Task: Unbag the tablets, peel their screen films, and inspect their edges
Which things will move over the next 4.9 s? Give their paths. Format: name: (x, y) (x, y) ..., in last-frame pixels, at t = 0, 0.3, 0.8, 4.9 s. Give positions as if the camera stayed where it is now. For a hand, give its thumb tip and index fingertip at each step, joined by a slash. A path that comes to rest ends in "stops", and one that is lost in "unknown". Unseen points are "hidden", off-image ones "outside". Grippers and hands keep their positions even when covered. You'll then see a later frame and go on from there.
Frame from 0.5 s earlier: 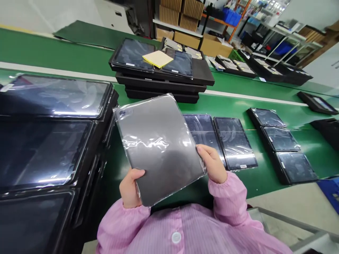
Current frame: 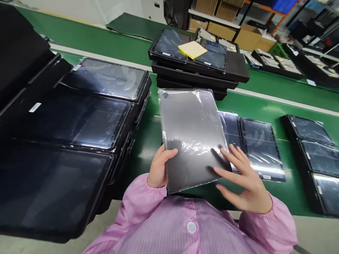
gray tablet in clear plastic: (193, 139) (195, 139) (202, 143) (320, 121)
black foam tray of tablets: (230, 141) (230, 141) (230, 141) (330, 157)
left hand: (177, 148)/(179, 144) (182, 152)/(181, 147) (191, 151)/(191, 146) (304, 114)/(301, 110)
right hand: (221, 178)/(214, 167) (226, 166)/(219, 171) (220, 168)/(214, 174) outside

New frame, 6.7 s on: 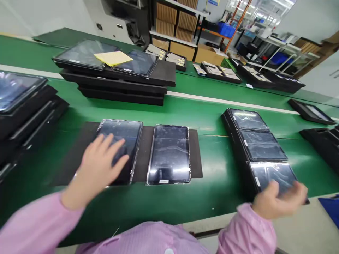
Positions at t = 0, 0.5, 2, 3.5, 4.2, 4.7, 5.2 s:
clear screen film: (169, 154) (170, 156) (169, 147) (160, 153) (166, 155) stops
clear screen film: (117, 152) (117, 152) (117, 152) (117, 152) (117, 152) (112, 156) (121, 179)
left hand: (128, 153)/(125, 143) (171, 196)/(181, 189) (170, 208)/(179, 198) (151, 170)/(156, 147) (92, 171)/(86, 159) (89, 185)/(77, 170) (95, 191)/(91, 174)
right hand: (262, 174)/(284, 170) (181, 128)/(181, 129) (186, 128)/(190, 131) (183, 128)/(177, 125) (161, 143)/(162, 132) (136, 124)/(138, 127) (134, 166)/(135, 169)

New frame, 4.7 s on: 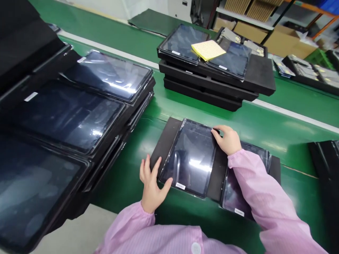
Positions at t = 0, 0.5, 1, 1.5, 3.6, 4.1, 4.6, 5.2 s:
gray tablet with black screen: (191, 158) (191, 158) (191, 158) (191, 158) (203, 160) (251, 172) (284, 172) (290, 176)
gray tablet with black screen: (245, 180) (245, 180) (245, 180) (245, 180) (206, 153) (243, 172) (266, 170) (268, 167)
clear screen film: (191, 158) (208, 192) (190, 149) hidden hidden hidden hidden hidden
left hand: (166, 174)/(161, 158) (169, 180)/(168, 164) (164, 177)/(166, 164) (161, 173)/(163, 157) (208, 156)/(199, 147) unknown
right hand: (212, 129)/(210, 130) (243, 198)/(255, 210) (215, 127)/(222, 131) unknown

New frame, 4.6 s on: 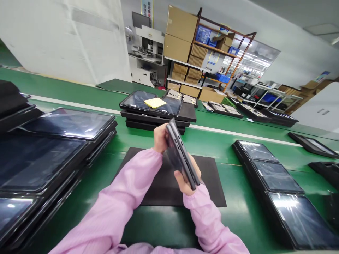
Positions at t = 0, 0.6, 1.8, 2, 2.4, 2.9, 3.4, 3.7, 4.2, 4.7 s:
gray tablet with black screen: (184, 154) (186, 154) (189, 147) (188, 147) (187, 147) (187, 147) (188, 151) (190, 157) (189, 162) (186, 161)
gray tablet with black screen: (179, 157) (181, 155) (184, 148) (183, 148) (183, 148) (182, 148) (183, 152) (185, 159) (183, 163) (182, 162)
left hand: (164, 127)/(168, 138) (180, 120)/(184, 134) (179, 120)/(181, 133) (179, 120)/(180, 133) (177, 119)/(180, 132) (176, 119)/(180, 132) (179, 122)/(180, 134) (183, 126)/(181, 137) (182, 130)/(181, 141) (179, 128)/(180, 139)
right hand: (171, 172)/(177, 154) (187, 160)/(186, 150) (179, 170)/(188, 140) (175, 173)/(188, 139) (174, 175)/(188, 138) (173, 178)/(188, 139) (183, 169)/(188, 144) (187, 164)/(191, 150) (183, 171)/(189, 156) (181, 168)/(186, 154)

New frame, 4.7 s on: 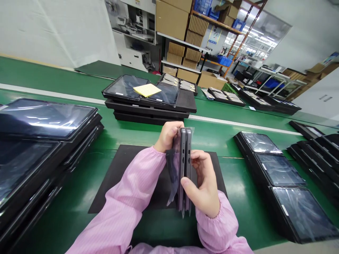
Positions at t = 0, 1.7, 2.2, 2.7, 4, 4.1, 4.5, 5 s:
gray tablet with black screen: (188, 168) (193, 174) (183, 152) (179, 154) (186, 164) (187, 165) (189, 172) (190, 178)
gray tablet with black screen: (182, 168) (185, 176) (178, 152) (174, 154) (179, 165) (180, 166) (183, 172) (183, 179)
right hand: (181, 176)/(188, 160) (185, 217)/(189, 153) (177, 207)/(178, 154) (184, 190)/(175, 156) (186, 181)/(181, 150) (185, 180)/(181, 151) (183, 178)/(186, 154) (180, 183)/(188, 162)

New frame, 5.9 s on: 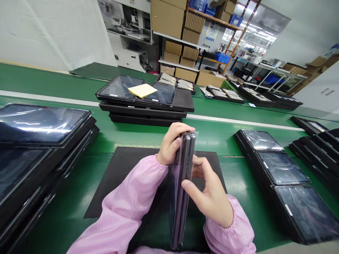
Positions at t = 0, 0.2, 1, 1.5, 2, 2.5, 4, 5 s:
gray tablet with black screen: (186, 188) (187, 187) (191, 186) (196, 182) (194, 181) (193, 182) (177, 150) (182, 151)
gray tablet with black screen: (179, 188) (180, 187) (184, 186) (188, 181) (186, 181) (186, 182) (172, 151) (177, 152)
left hand: (178, 140)/(195, 132) (179, 139)/(194, 132) (183, 140)/(197, 133) (183, 138)/(191, 131) (183, 136)/(188, 132) (183, 135)/(189, 131) (163, 120)/(169, 114) (165, 122)/(172, 113)
right hand: (181, 178)/(184, 165) (185, 175)/(184, 163) (190, 176)/(183, 161) (194, 169)/(187, 164) (192, 168)/(184, 158) (185, 172)/(186, 153) (176, 153)/(170, 140) (183, 160)/(174, 143)

